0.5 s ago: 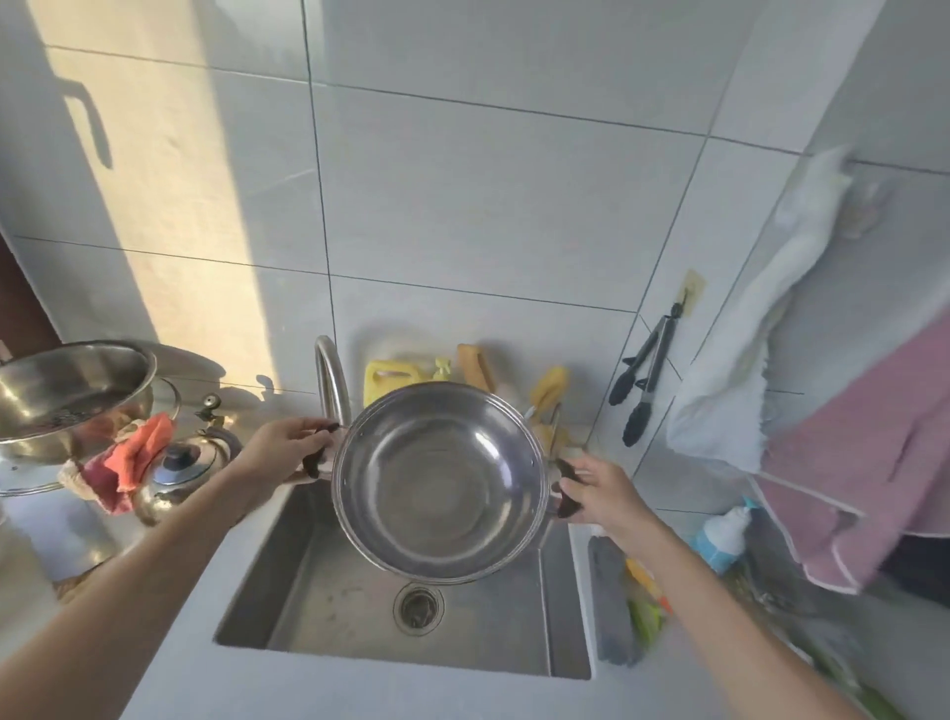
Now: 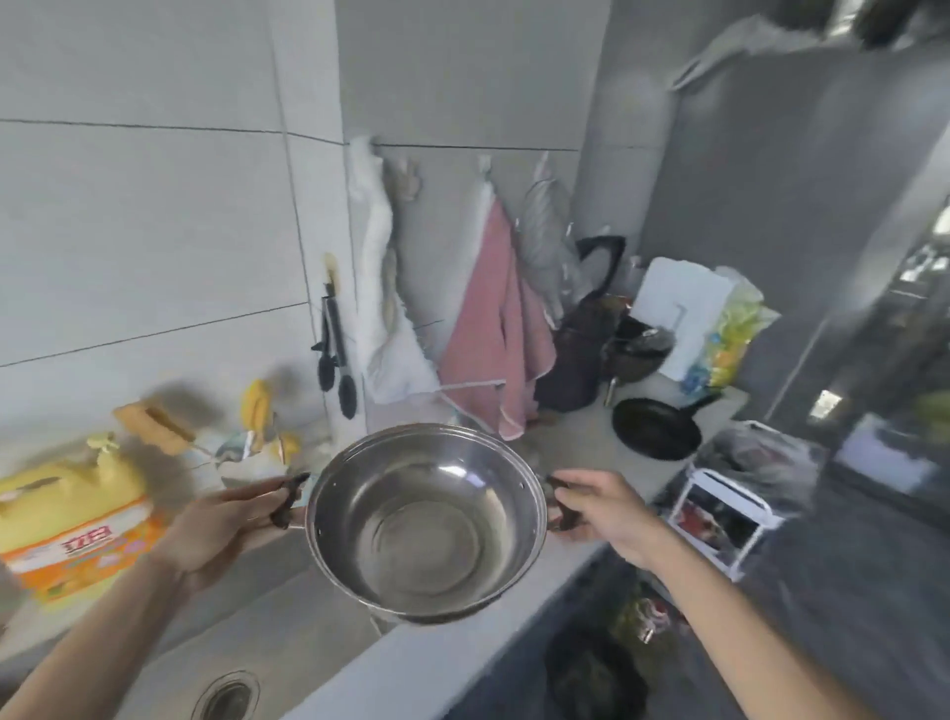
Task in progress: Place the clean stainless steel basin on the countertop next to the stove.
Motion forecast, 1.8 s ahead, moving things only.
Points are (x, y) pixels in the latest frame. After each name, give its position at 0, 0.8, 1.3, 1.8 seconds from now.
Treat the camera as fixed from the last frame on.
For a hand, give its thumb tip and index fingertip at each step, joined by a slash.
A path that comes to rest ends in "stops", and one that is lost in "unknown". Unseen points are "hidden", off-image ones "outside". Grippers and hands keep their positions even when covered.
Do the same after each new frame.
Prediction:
stainless steel basin with black handles: (426, 521) outside outside hidden
left hand: (283, 499)/(299, 485) outside outside outside
right hand: (558, 496)/(551, 478) outside unknown

